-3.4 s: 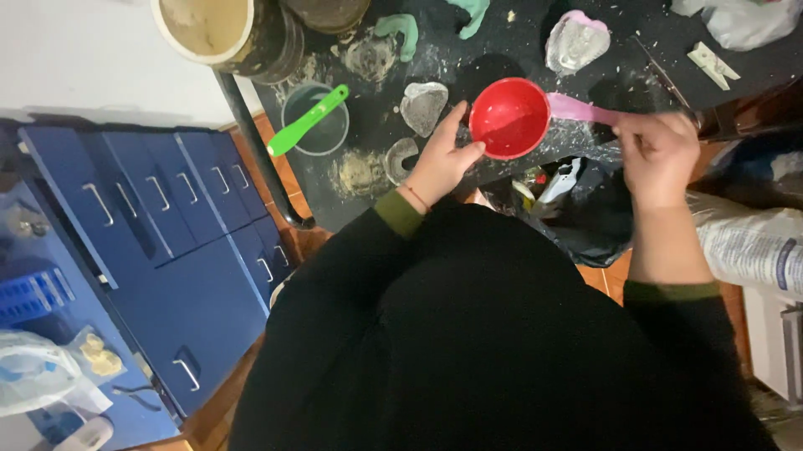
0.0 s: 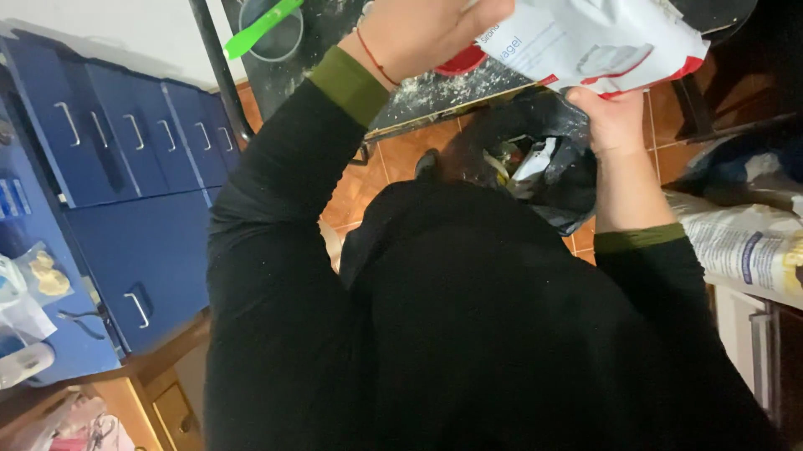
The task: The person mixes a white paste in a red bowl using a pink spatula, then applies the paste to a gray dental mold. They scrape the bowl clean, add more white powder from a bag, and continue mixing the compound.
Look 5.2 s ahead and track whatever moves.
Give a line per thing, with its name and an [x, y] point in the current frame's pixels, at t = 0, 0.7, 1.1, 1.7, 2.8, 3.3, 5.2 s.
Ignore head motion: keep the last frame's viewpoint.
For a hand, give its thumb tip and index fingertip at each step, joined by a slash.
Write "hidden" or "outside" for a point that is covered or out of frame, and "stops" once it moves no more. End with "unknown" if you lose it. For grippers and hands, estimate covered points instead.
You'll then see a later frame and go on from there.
left hand: [491, 9]/outside [490, 45]/[481, 18] [488, 35]/[448, 42] [487, 42]/[459, 28] [491, 40]/[458, 21] [490, 41]/[465, 16] [477, 5]/outside

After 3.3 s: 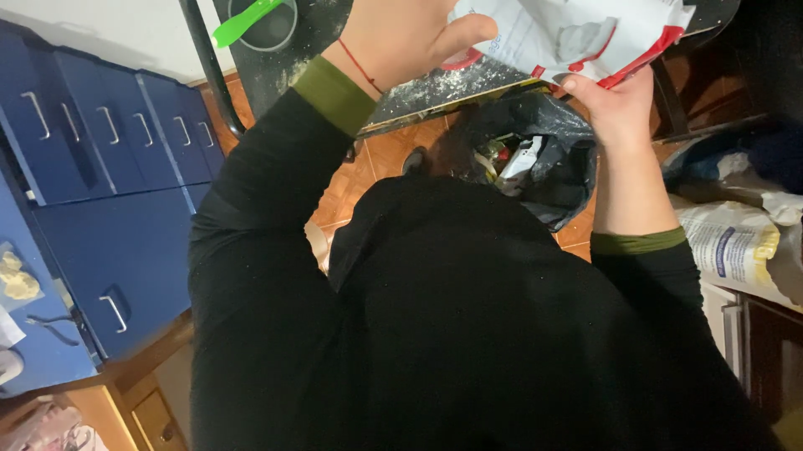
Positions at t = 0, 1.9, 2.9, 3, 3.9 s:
red mixing bowl: [459, 58] [459, 58] [442, 40] stops
white and red powder bag: [577, 36] [578, 43] [569, 42] [561, 38] [570, 39]
left hand: [486, 31]/[460, 5] outside [438, 77]/outside stops
right hand: [563, 82]/[582, 41] [570, 98]/[591, 58] [560, 102]/[578, 74] [559, 102]/[580, 73] [561, 100]/[567, 79]

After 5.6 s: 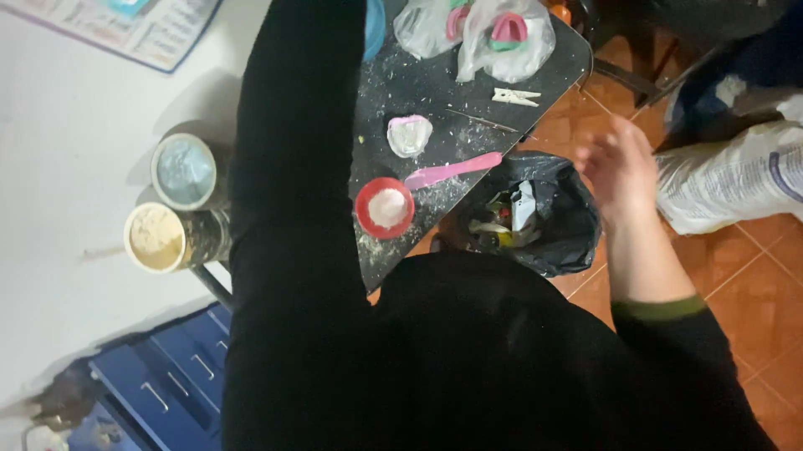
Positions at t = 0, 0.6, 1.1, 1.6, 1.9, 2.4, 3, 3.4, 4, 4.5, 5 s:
red mixing bowl: [384, 208] [384, 208] [332, 193] [270, 245] [243, 280] [248, 261] [307, 204] [332, 200] [335, 205] [331, 207] [316, 217]
purple plastic bowl: hidden hidden hidden hidden [242, 149] [234, 160] [315, 167] [352, 162] [348, 168] [344, 170] [313, 174]
right hand: [622, 125]/[614, 123] [568, 158]/[567, 153] [354, 176]/[353, 170] [276, 178]/[281, 180] [246, 157]/[244, 139] [262, 175]/[259, 160] [346, 206]/[351, 187] [385, 203]/[388, 184] [382, 208]/[385, 193] [379, 209]/[381, 193] [347, 211]/[347, 194]

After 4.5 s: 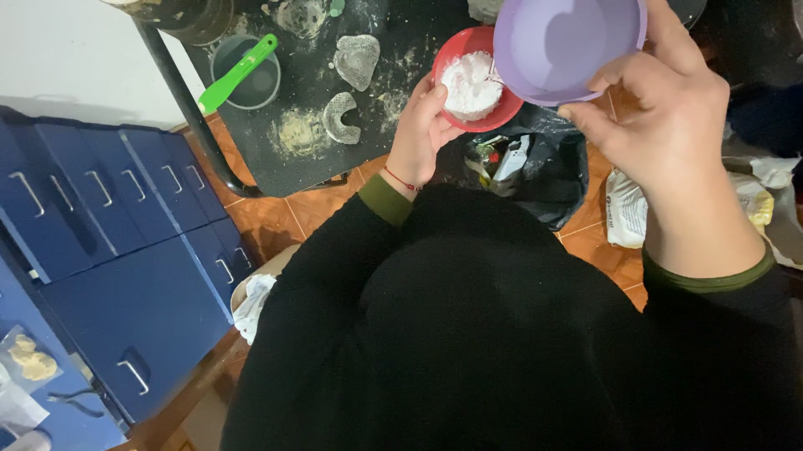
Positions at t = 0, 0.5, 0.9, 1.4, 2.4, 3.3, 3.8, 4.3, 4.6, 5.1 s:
red mixing bowl: [477, 80] [452, 84] [364, 126] [299, 150] [443, 82] [516, 110] [496, 108] [482, 107] [468, 105] [455, 105]
pink spatula: [552, 74] [552, 74] [552, 74] [552, 74] [565, 78] [540, 123] [504, 116] [500, 95] [473, 107] [462, 88]
purple plastic bowl: [570, 39] [527, 22] outside hidden hidden hidden hidden hidden hidden hidden
left hand: [438, 87]/[451, 67] [407, 91]/[425, 73] [318, 131]/[346, 110] [236, 156]/[276, 128] [423, 91]/[438, 61] [472, 81]/[511, 75] [453, 80]/[492, 75] [434, 82]/[477, 73] [424, 81]/[463, 72] [404, 80]/[446, 70]
right hand: [570, 110]/[605, 93] [530, 94]/[563, 72] [375, 10]/outside unknown

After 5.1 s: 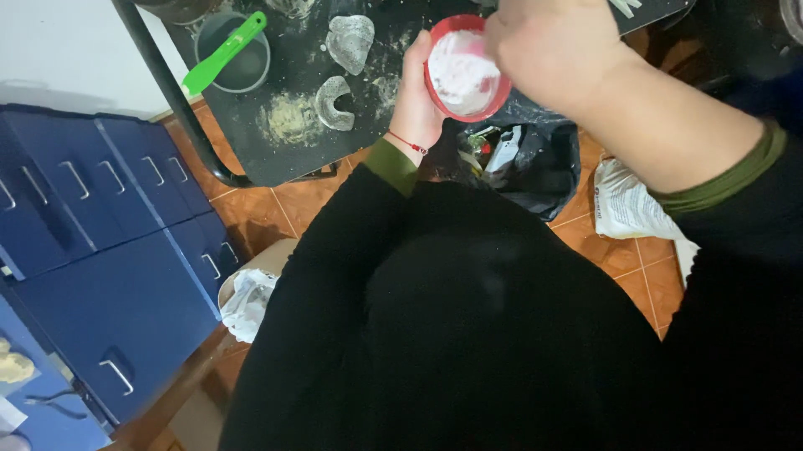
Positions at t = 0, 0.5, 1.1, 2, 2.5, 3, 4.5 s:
red mixing bowl: [467, 69] [435, 66] [335, 53] [318, 41] [394, 44] [401, 54] [257, 100]
pink spatula: [477, 48] [458, 50] [406, 64] stops
left hand: [415, 40]/[458, 32] [383, 38]/[423, 30] [279, 55]/[314, 28] [260, 37]/[301, 10] [338, 22]/[381, 5] [346, 33]/[391, 18] [195, 99]/[244, 69]
right hand: [513, 50]/[516, 46] [472, 48]/[492, 45] outside outside [465, 29]/outside [473, 49]/[493, 17] outside

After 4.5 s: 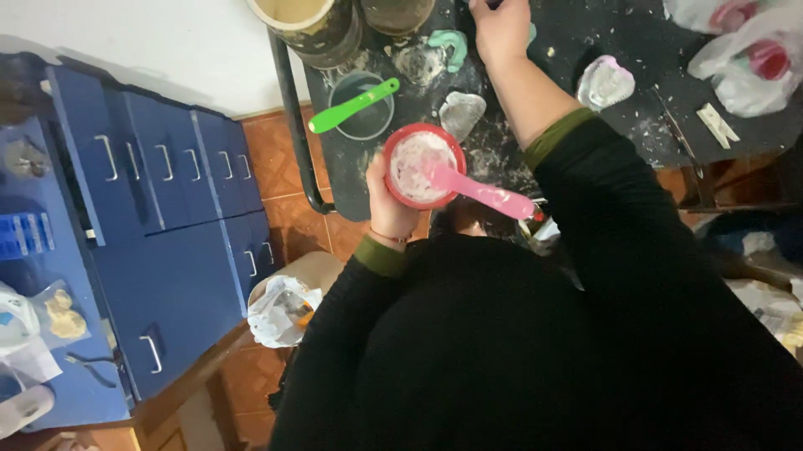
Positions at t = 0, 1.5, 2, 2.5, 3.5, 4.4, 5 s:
red mixing bowl: [424, 167] [638, 174] [635, 176] [642, 172] [647, 167] [672, 183] [660, 200]
pink spatula: [479, 192] [654, 190] [648, 205] [651, 196] [670, 197] [722, 176] [697, 184]
left hand: [374, 155]/[418, 136] [616, 133]/[647, 143] [617, 135]/[641, 142] [623, 133]/[650, 138] [639, 131]/[656, 123] [673, 152]/[687, 141] [678, 170]/[681, 159]
right hand: outside [700, 215]/[703, 212] [693, 224]/[696, 224] [698, 226]/[708, 224] [689, 213]/[709, 229] [723, 189]/[749, 191] unknown

